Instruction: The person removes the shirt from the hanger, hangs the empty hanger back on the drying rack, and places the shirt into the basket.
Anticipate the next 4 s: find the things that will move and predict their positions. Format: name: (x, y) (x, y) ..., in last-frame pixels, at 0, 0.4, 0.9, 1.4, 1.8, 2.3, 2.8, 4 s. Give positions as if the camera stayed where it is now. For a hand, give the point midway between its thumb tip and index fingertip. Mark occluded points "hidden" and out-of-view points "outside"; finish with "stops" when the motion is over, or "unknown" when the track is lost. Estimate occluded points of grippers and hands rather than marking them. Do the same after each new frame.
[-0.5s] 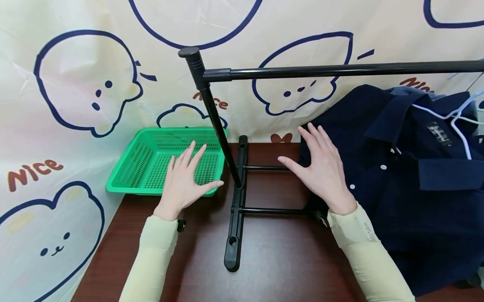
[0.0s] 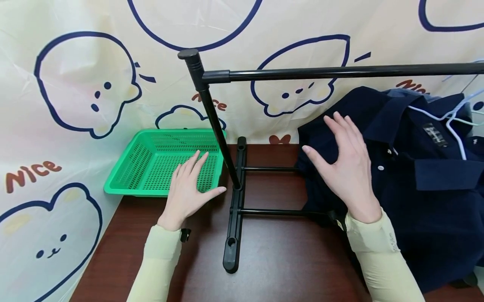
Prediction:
navy polo shirt with white buttons: (399, 185) (399, 185) (399, 185) (399, 185) (383, 183) (381, 181) (376, 177) (340, 176)
light blue wire hanger: (448, 123) (448, 123) (448, 123) (448, 123) (442, 122) (439, 117) (437, 108) (427, 117)
left hand: (210, 171) (213, 175) (218, 183) (229, 196) (236, 200) (242, 201) (248, 200) (247, 183)
right hand: (311, 134) (341, 122) (397, 110) (434, 115) (437, 113) (437, 106) (436, 97) (422, 110)

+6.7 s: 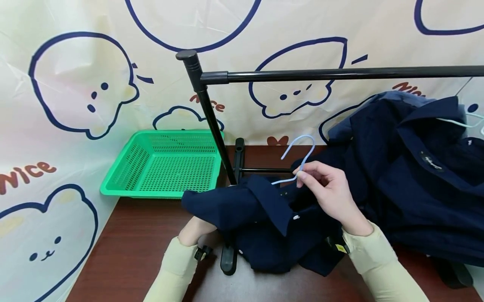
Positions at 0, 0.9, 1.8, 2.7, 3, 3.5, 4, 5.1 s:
light blue wire hanger: (296, 180) (292, 181) (282, 183) (273, 182) (266, 177) (259, 173) (249, 176) (229, 172)
right hand: (294, 175) (288, 177) (278, 179) (274, 179) (289, 179) (300, 183) (291, 184) (304, 175)

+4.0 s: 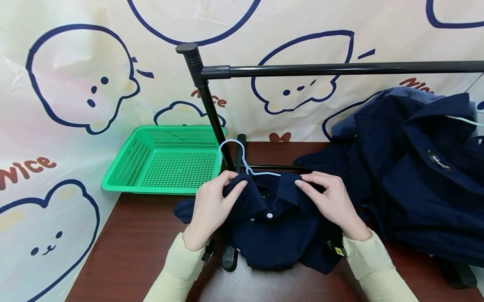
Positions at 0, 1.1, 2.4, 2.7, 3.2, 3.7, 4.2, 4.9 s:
navy polo shirt with white buttons: (271, 225) (269, 220) (266, 214) (266, 216) (263, 225) (263, 227) (265, 228) (269, 228)
light blue wire hanger: (250, 174) (231, 170) hidden (219, 164) (233, 171) (244, 176) (242, 175) (246, 178)
left hand: (237, 182) (217, 178) unknown
right hand: (293, 182) (307, 174) (305, 179) (295, 177) (272, 185) (273, 192) (296, 178) (321, 165)

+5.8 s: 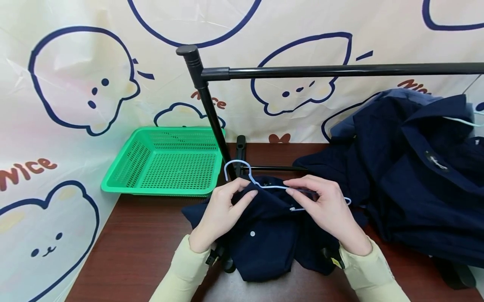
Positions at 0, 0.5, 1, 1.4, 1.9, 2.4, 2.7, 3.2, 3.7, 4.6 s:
light blue wire hanger: (260, 187) (266, 185) (282, 179) (302, 174) (311, 180) (321, 185) (334, 181) (362, 171) stops
left hand: (249, 191) (248, 191) (245, 191) (237, 189) (242, 191) (254, 194) (248, 185) (232, 172) (233, 181) (260, 117)
right hand: (282, 188) (290, 186) (309, 182) (325, 179) (319, 179) (318, 180) (331, 174) (364, 164) stops

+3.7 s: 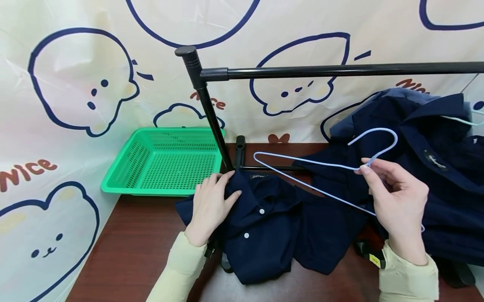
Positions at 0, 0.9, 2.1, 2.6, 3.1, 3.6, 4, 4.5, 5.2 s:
light blue wire hanger: (358, 172) (358, 172) (379, 147) (421, 126) (430, 110) (419, 113) (418, 118) (427, 119) (423, 116)
left hand: (233, 181) (258, 117) (289, 69) stops
right hand: (360, 165) (360, 166) (383, 141) (429, 117) (443, 99) (426, 100) (423, 105) (437, 104) (450, 107)

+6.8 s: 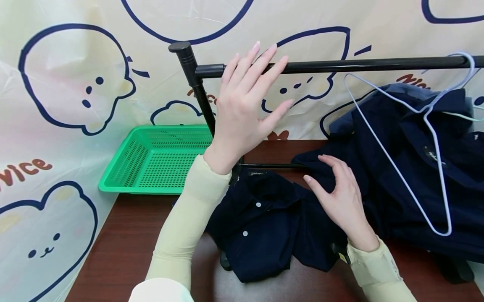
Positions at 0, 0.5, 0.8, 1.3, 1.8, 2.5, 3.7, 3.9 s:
navy polo shirt with white buttons: (268, 224) (268, 224) (268, 224) (268, 224) (264, 226) (260, 221) (241, 190) (227, 181)
left hand: (285, 81) (274, 152) (266, 176) (259, 208) (247, 220) (244, 213) (214, 197) (201, 185)
right hand: (308, 167) (304, 175) (301, 184) (294, 200) (286, 205) (269, 203) (243, 189) (230, 181)

